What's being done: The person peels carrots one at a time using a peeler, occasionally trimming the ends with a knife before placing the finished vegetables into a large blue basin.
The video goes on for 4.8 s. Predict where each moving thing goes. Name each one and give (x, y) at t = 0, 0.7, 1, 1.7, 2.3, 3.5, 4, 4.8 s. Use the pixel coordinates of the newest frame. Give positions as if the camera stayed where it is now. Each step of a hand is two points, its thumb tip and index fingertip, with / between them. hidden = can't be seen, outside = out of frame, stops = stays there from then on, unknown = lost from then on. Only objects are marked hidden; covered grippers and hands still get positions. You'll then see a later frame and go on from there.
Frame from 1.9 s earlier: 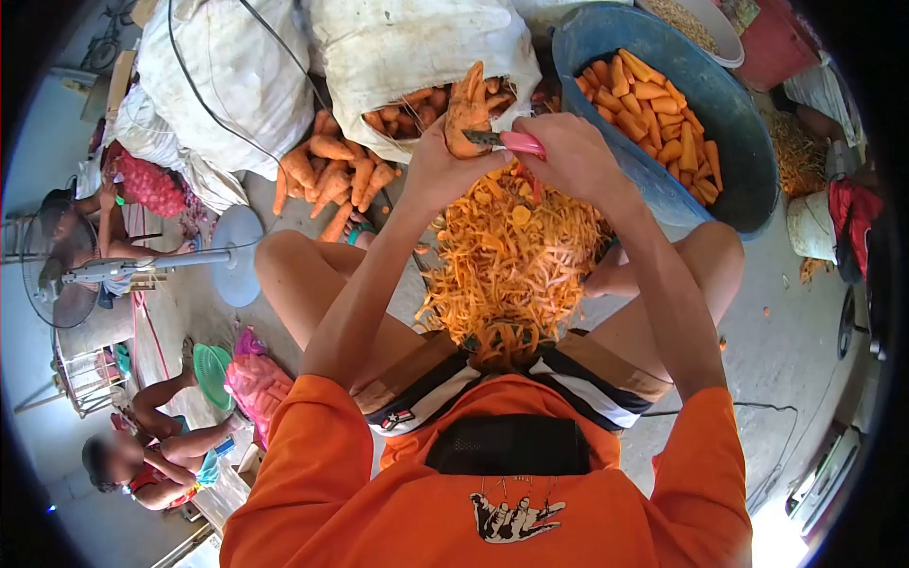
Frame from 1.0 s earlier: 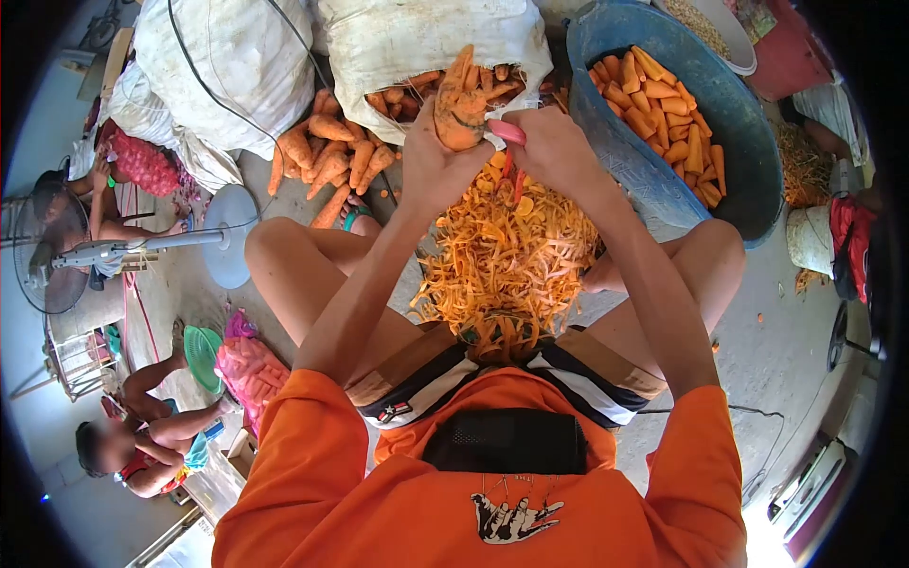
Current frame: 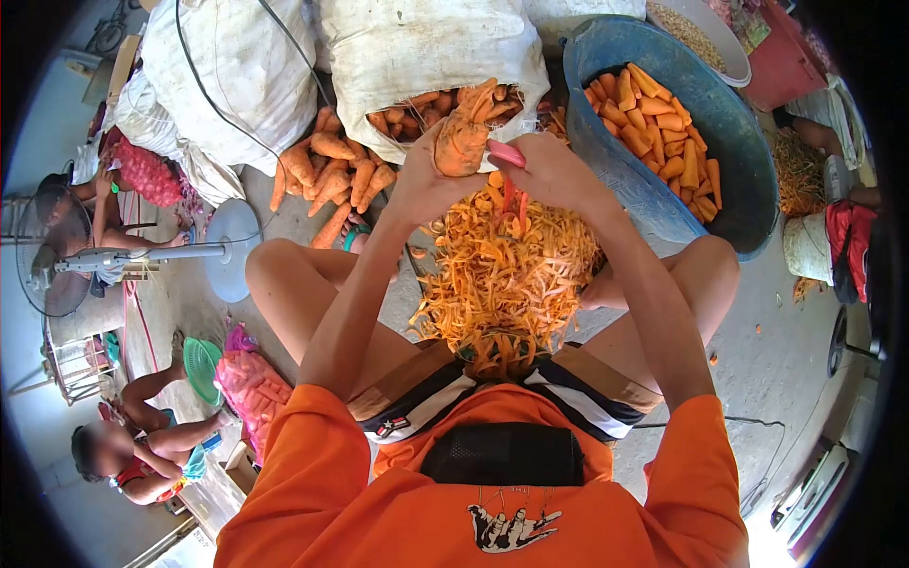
large forked carrot: (463, 133) (460, 138) (467, 148) (447, 138) (458, 146) (426, 163) (427, 170) (433, 174)
pink-handled knife: (496, 148) (525, 133) (521, 135) (541, 115) (565, 103) (446, 158) (448, 161) (456, 165)
orange plastic peeler: (514, 203) (524, 199) (525, 192) (554, 162) (558, 156) (421, 127) (423, 128) (430, 131)
left hand: (484, 175)/(474, 127) (487, 180)/(472, 132) (485, 201)/(485, 151) (475, 169)/(445, 128) (480, 168)/(444, 132) (412, 121)/(421, 126) (414, 123)/(424, 124) (423, 126)/(433, 123)
right hand: (502, 161)/(511, 155) (507, 146)/(523, 158) (508, 143)/(519, 157) (554, 132)/(560, 125) (557, 118)/(578, 124) (755, 317)/(682, 246) (523, 460)/(521, 435) (579, 369)/(605, 298)

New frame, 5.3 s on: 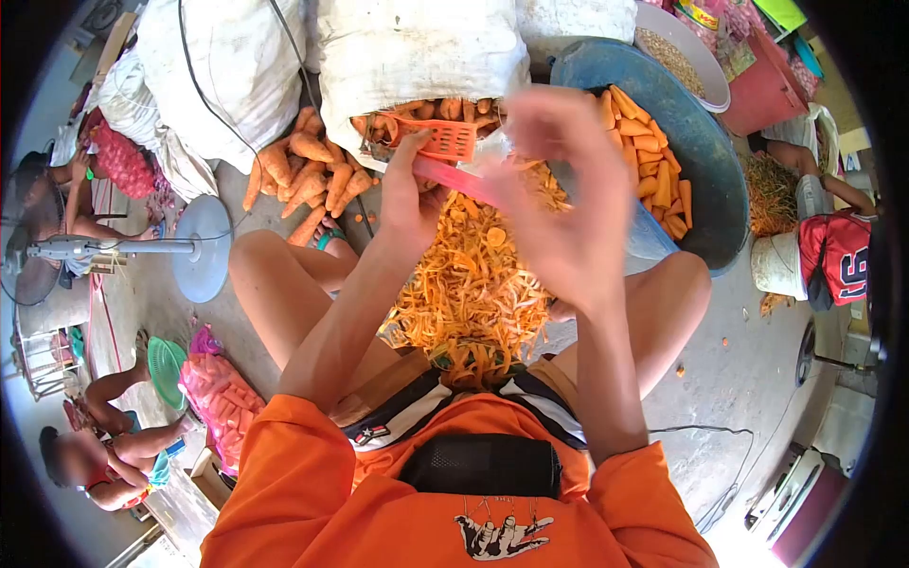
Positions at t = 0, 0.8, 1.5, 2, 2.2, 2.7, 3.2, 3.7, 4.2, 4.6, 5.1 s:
large forked carrot: (425, 179) (452, 141) (441, 162) (456, 166) (462, 172) (473, 189) (469, 188) (465, 183) (456, 185) (459, 196) (460, 193)
pink-handled knife: (438, 170) (526, 136) (533, 138) (567, 108) (556, 117) (540, 142) (544, 148) (583, 100) (535, 186) (515, 210) (560, 127)
orange plastic peeler: (428, 138) (485, 99) (478, 122) (493, 130) (509, 139) (493, 165) (490, 170) (537, 109) (496, 180) (480, 193) (526, 135)
left hand: (420, 131)/(431, 133) (426, 113)/(468, 119) (444, 123)/(451, 125) (440, 121)/(468, 129) (452, 135)/(475, 136) (465, 136)/(492, 140) (467, 150)/(486, 151) (461, 143)/(483, 144) (455, 138)/(480, 145) (458, 149)/(478, 149) (455, 150)/(479, 150)
right hand: (486, 176)/(514, 107) (528, 89)/(492, 114) (507, 144)/(500, 92) (524, 107)/(518, 102) (505, 116)/(508, 103) (485, 157)/(492, 120) (484, 156)/(499, 129) (527, 94)/(534, 86) (505, 128)/(515, 126) (499, 154)/(503, 138) (505, 131)/(516, 117)

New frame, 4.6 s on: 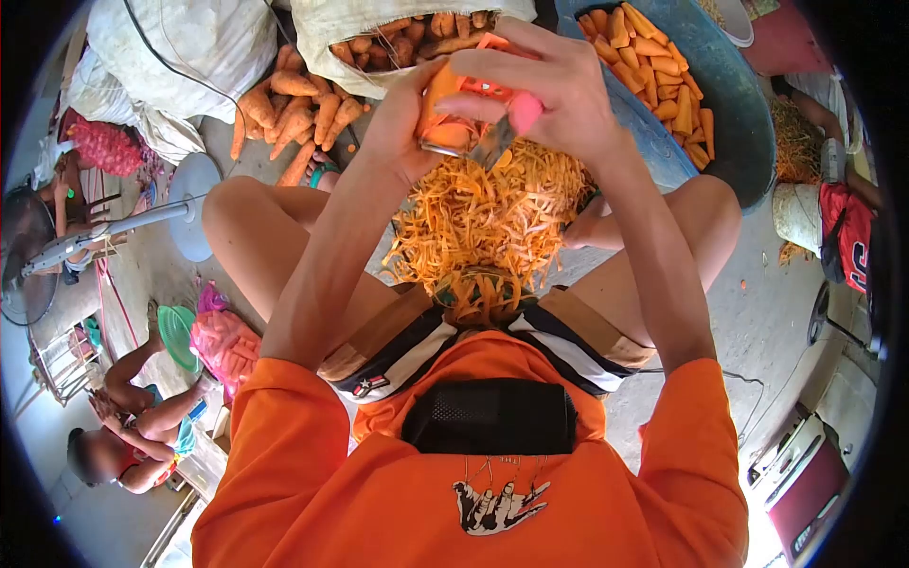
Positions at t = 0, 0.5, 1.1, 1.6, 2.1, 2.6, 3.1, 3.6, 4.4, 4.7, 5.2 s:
large forked carrot: (446, 111) (447, 107) (442, 112) (450, 114) (443, 112) (451, 121) (454, 113) (453, 120) (452, 106) (449, 92) (466, 84)
pink-handled knife: (513, 122) (566, 22) (520, 102) (571, 23) (554, 56) (553, 49) (593, 20) (580, 18) (543, 51) (543, 36) (570, 34)
orange plastic peeler: (466, 102) (522, 33) (466, 103) (518, 35) (493, 73) (496, 67) (541, 27) (534, 34) (483, 94) (482, 76) (506, 65)
left hand: (439, 57)/(465, 56) (435, 57)/(466, 56) (432, 56)/(460, 56) (447, 65)/(479, 67) (439, 58)/(466, 61) (441, 67)/(469, 72) (448, 66)/(476, 69) (452, 69)/(475, 78) (447, 55)/(475, 60) (442, 42)/(468, 42) (458, 34)/(486, 40)
right hand: (488, 54)/(491, 33) (494, 29)/(507, 12) (464, 82)/(473, 51) (512, 27)/(524, 7) (489, 34)/(505, 18) (493, 52)/(507, 26) (525, 17)/(546, 4) (524, 7)/outside (479, 72)/(492, 37) (483, 50)/(493, 29) (503, 55)/(513, 29)

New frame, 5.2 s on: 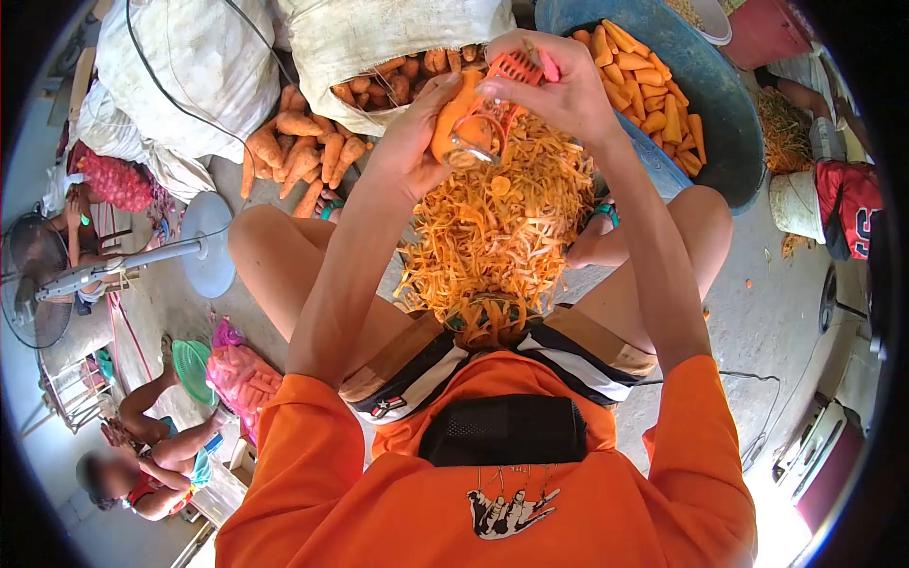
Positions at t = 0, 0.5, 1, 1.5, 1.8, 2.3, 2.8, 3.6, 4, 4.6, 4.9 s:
large forked carrot: (459, 122) (458, 132) (458, 143) (455, 148) (456, 152) (455, 137) (443, 108) (439, 114) (426, 104) (433, 105) (434, 106)
pink-handled knife: (547, 65) (543, 68) (565, 39) (563, 64) (584, 36) (563, 51) (492, 120) (468, 126) (505, 102) stops
orange plastic peeler: (493, 101) (491, 99) (521, 57) (511, 84) (532, 54) (538, 87) (507, 163) (488, 178) (521, 193) (526, 202) (523, 203)
left hand: (447, 76)/(473, 79) (440, 78)/(456, 73) (451, 95)/(477, 104) (449, 101)/(475, 103) (450, 102)/(474, 105) (436, 112)/(475, 114) (485, 122)/(463, 99) (464, 143)/(444, 115) (450, 130)/(438, 87) (456, 135)/(449, 88) (453, 137)/(451, 90)
right hand: (489, 92)/(496, 67) (479, 85)/(491, 61) (509, 47)/(518, 43) (492, 82)/(492, 62) (516, 46)/(526, 33) (528, 56)/(547, 62) (498, 144)/(509, 125) (478, 134)/(489, 132) (471, 149)/(486, 172) (469, 154)/(485, 178) (464, 154)/(483, 177)

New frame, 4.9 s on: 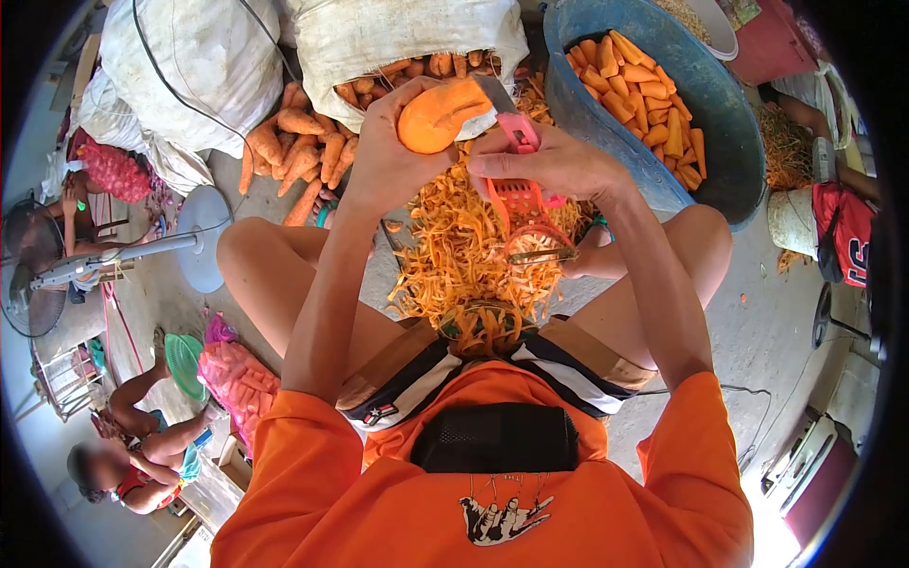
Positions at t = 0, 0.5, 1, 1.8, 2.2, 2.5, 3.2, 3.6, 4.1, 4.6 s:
large forked carrot: (440, 115) (443, 124) (452, 125) (454, 135) (461, 131) (465, 123) (412, 90) (444, 98) (453, 108) (447, 111)
pink-handled knife: (511, 121) (503, 132) (501, 143) (506, 157) (497, 158) (494, 148) (550, 123) (491, 125) (481, 125) (484, 133)
orange plastic peeler: (525, 217) (523, 220) (518, 227) (517, 229) (500, 231) (490, 216) (545, 165) (496, 176) (482, 169) (487, 198)
left hand: (459, 147)/(459, 99) (454, 151)/(454, 104) (461, 153)/(462, 105) (447, 152)/(455, 54) (461, 152)/(461, 46) (462, 137)/(427, 34) (425, 122)/(405, 76) (473, 133)/(458, 100) (475, 138)/(455, 98) (460, 141)/(446, 105)
right hand: (469, 166)/(486, 190) (466, 180)/(473, 197) (469, 197)/(476, 203) (474, 195)/(491, 207) (463, 207)/(479, 216) (457, 190)/(464, 195) (528, 144)/(550, 150) (491, 140)/(503, 137) (488, 136)/(491, 134) (470, 163)/(488, 168)

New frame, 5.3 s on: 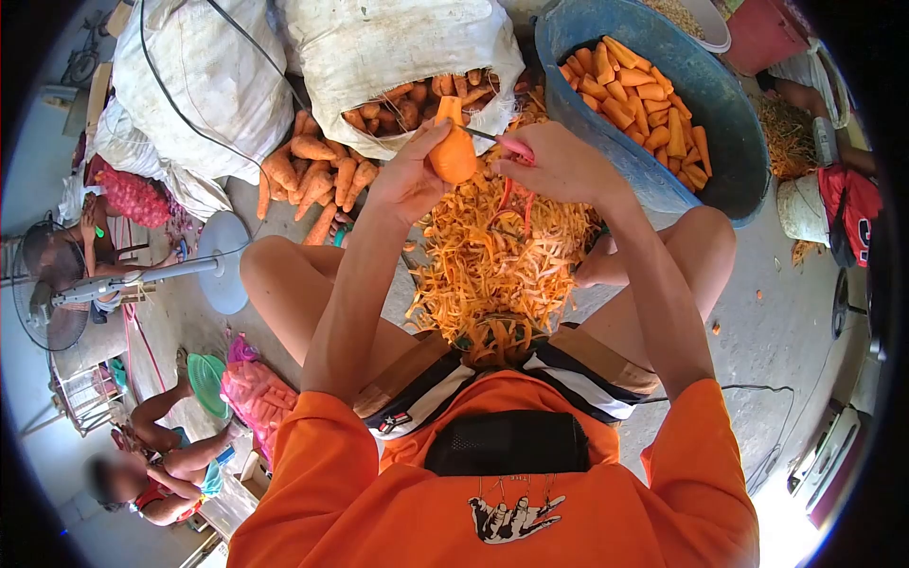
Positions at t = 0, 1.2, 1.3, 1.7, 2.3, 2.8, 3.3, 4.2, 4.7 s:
large forked carrot: (452, 146) (443, 131) (444, 131) (436, 134) (450, 160) (628, 75) hidden hidden hidden
pink-handled knife: (504, 142) (480, 142) (482, 140) (474, 141) (570, 85) (718, 52) (699, 34) (641, 41) (508, 99)
orange plastic peeler: (513, 206) (496, 198) (498, 194) (490, 190) (552, 138) (658, 39) (645, 52) (608, 56) hidden
left hand: (441, 121)/(449, 118) (477, 147)/(467, 132) (477, 151)/(464, 128) (470, 144)/(451, 121) (485, 186)/(468, 161) (610, 107)/(603, 98) (457, 110)/(444, 97) (478, 68)/(464, 64) (486, 107)/(478, 112)
right hand: (497, 166)/(528, 161) (489, 158)/(501, 150) (493, 155)/(504, 147) (492, 155)/(497, 146) (551, 100)/(572, 100) (677, 27)/(672, 21) (661, 18)/(657, 22) (605, 34)/(614, 41) (530, 107)/(528, 90)

